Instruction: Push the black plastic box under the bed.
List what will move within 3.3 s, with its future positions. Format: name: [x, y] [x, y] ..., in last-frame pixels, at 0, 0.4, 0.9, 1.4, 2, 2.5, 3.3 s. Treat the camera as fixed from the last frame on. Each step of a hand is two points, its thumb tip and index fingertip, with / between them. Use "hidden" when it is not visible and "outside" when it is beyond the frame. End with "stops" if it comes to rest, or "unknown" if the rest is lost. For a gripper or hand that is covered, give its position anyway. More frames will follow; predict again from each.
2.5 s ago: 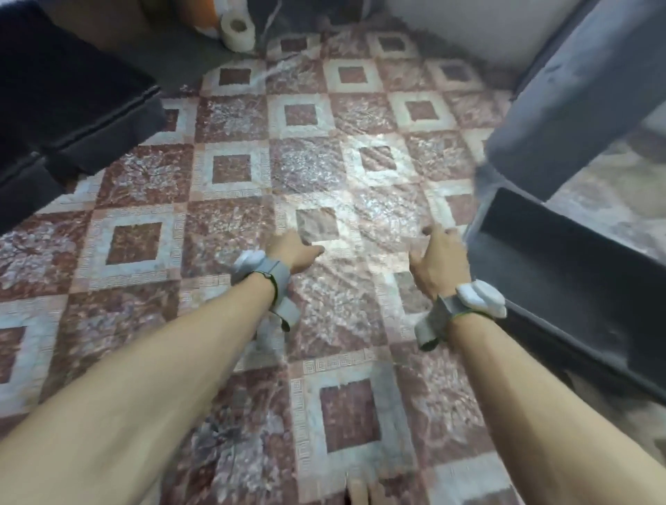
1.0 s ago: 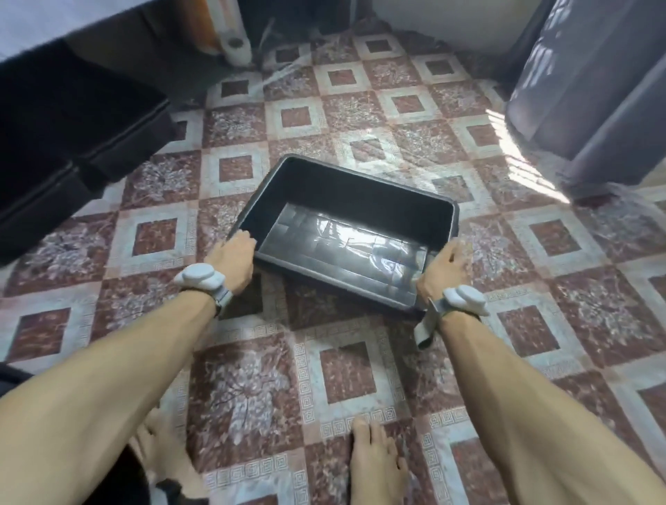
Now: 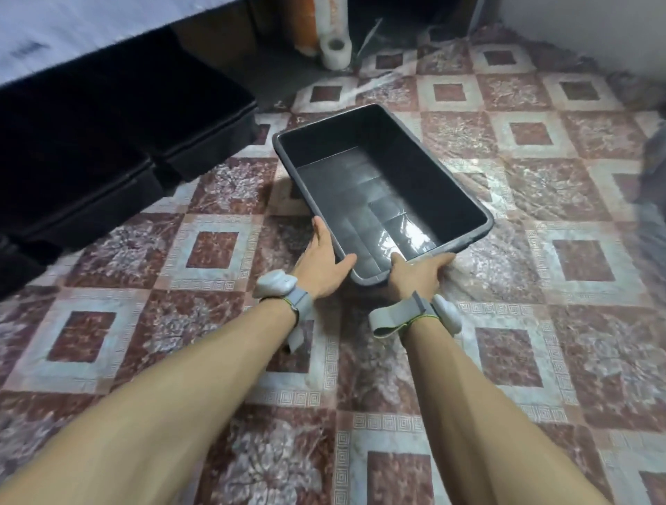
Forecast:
black plastic box: [380, 193] [359, 142] [324, 102] [307, 78] [296, 70] [280, 57] [276, 57]
left hand: [355, 254]/[315, 215] [305, 205]/[287, 189] [311, 196]/[292, 202] [308, 194]/[288, 204] [308, 173]/[281, 195] [304, 174]/[253, 186] [305, 174]/[250, 191]
right hand: [401, 257]/[458, 259] [369, 194]/[422, 202] [332, 138]/[373, 140] [318, 112]/[349, 128] [313, 107]/[354, 106] [294, 90]/[324, 98] [283, 86]/[307, 101]

